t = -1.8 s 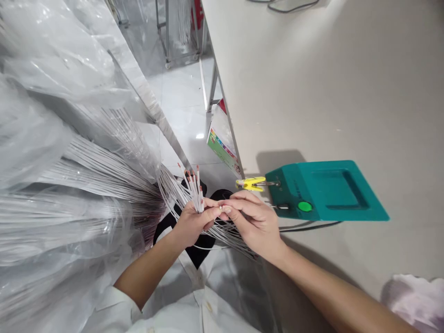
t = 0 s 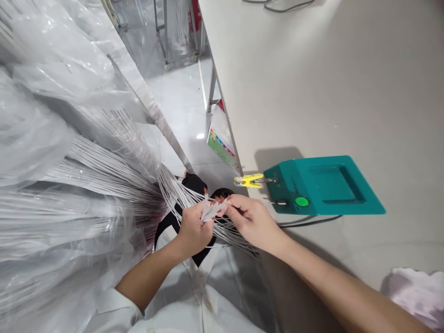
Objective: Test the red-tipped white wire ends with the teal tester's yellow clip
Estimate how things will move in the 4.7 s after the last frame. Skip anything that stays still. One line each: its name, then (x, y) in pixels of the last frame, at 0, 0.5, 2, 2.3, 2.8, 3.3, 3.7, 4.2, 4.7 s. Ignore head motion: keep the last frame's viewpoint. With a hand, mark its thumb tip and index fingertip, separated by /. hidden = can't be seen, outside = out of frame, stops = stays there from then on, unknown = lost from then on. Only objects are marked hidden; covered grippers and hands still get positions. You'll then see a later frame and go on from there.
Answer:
bunch of red-tipped white wires: (208, 213) (205, 211) (207, 189) (215, 185) (223, 183) (221, 185) (211, 193) (213, 198) (210, 192)
left hand: (215, 211)/(221, 214) (215, 209)/(219, 213) (226, 194)/(225, 178) (235, 189)/(233, 174) (237, 189)/(238, 178) (235, 189)/(235, 176) (230, 195)/(231, 182) (230, 205)/(234, 194) (232, 197)/(233, 182)
right hand: (222, 205)/(221, 215) (223, 209)/(218, 204) (258, 186)/(253, 174) (261, 180)/(260, 181) (264, 179)/(262, 183) (252, 189)/(247, 166) (240, 196)/(238, 188) (246, 199)/(237, 198) (260, 180)/(254, 175)

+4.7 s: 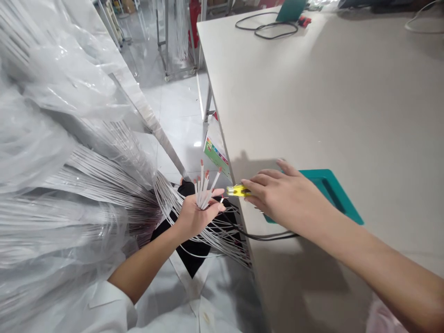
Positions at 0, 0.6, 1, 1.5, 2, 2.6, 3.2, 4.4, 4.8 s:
bunch of red-tipped white wires: (203, 201) (211, 194) (208, 195) (189, 202) (192, 213) (192, 213) (190, 204) (192, 208) (199, 210)
left hand: (223, 206)/(225, 191) (227, 201)/(228, 188) (224, 201)/(225, 189) (213, 205)/(210, 203) (214, 217)/(211, 221) (215, 223)/(213, 206) (206, 202)/(211, 207) (208, 209)/(211, 210) (208, 212)/(209, 222)
right hand: (249, 191)/(244, 185) (258, 188)/(252, 195) (246, 198)/(238, 179) (225, 206)/(217, 198) (214, 216)/(208, 214) (216, 220)/(209, 218) (215, 208)/(217, 221) (222, 206)/(216, 201) (223, 211)/(213, 207)

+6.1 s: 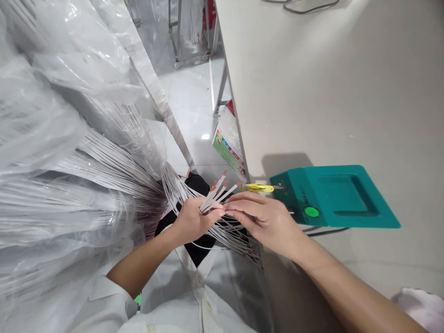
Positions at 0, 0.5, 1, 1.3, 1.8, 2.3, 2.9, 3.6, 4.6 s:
bunch of red-tipped white wires: (209, 203) (201, 201) (204, 207) (204, 208) (197, 204) (207, 210) (208, 208) (209, 193) (229, 190)
left hand: (224, 211)/(225, 216) (229, 207)/(230, 218) (228, 210)/(233, 218) (226, 211)/(228, 224) (220, 204)/(222, 212) (222, 212)/(226, 213) (224, 209)/(227, 212) (231, 196)/(227, 179) (244, 197)/(247, 184)
right hand: (233, 209)/(224, 210) (228, 206)/(226, 206) (227, 202)/(225, 203) (232, 208)/(225, 206) (234, 205)/(227, 203) (232, 210)/(231, 218) (234, 203)/(230, 210) (269, 193)/(263, 180) (268, 185)/(269, 190)

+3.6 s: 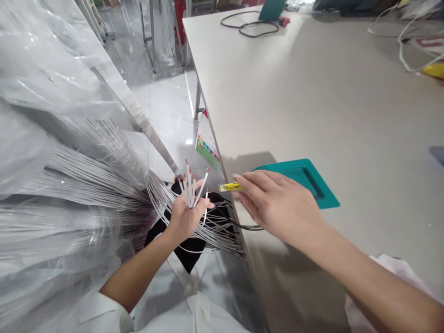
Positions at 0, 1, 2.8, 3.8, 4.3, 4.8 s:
bunch of red-tipped white wires: (191, 198) (209, 193) (188, 209) (194, 202) (190, 204) (192, 207)
left hand: (210, 199)/(206, 183) (222, 198)/(224, 185) (205, 218)/(210, 223) (204, 201)/(210, 199) (209, 205)/(212, 204) (209, 206)/(212, 212)
right hand: (240, 192)/(234, 181) (241, 185)/(242, 189) (229, 193)/(218, 186) (203, 213)/(201, 220) (216, 201)/(209, 201) (211, 203)/(208, 206)

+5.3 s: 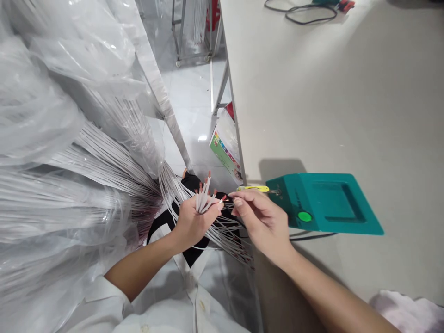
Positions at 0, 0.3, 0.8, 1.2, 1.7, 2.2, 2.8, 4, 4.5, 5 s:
bunch of red-tipped white wires: (203, 203) (209, 210) (199, 200) (201, 203) (199, 203) (197, 203) (208, 215) (208, 192) (219, 190) (226, 190)
left hand: (222, 204)/(221, 209) (224, 215)/(223, 223) (226, 209)/(227, 213) (227, 208)/(229, 214) (225, 207)/(227, 213) (218, 203)/(221, 210) (218, 215)/(220, 222) (229, 198)/(228, 183) (239, 197)/(237, 182) (241, 197)/(241, 182)
right hand: (235, 203)/(230, 197) (230, 213)/(223, 214) (228, 207)/(223, 207) (230, 204)/(227, 204) (231, 206)/(224, 204) (233, 211)/(226, 211) (230, 213)/(229, 220) (268, 194)/(260, 184) (271, 187)/(265, 193) (272, 186)/(267, 193)

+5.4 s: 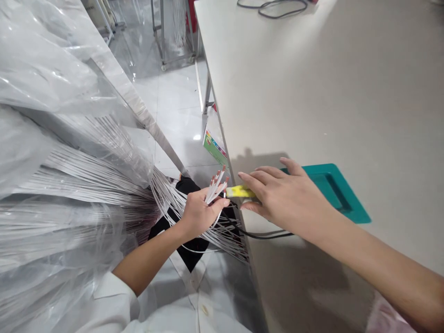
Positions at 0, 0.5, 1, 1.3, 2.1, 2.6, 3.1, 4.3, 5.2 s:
bunch of red-tipped white wires: (212, 195) (195, 196) (192, 215) (195, 220) (212, 225) (194, 210) (189, 212) stops
left hand: (227, 201)/(226, 185) (218, 203)/(214, 186) (216, 225)/(215, 227) (214, 229)/(215, 237) (226, 239)/(225, 241) (206, 210)/(211, 227) (212, 213)/(212, 214) (214, 214)/(213, 214) (216, 223)/(216, 226)
right hand: (243, 196)/(240, 179) (240, 206)/(240, 181) (219, 225)/(214, 217) (220, 226)/(217, 224) (215, 230)/(205, 233) (215, 223)/(212, 228) (215, 227)/(209, 227) (223, 213)/(221, 219) (217, 225)/(215, 223)

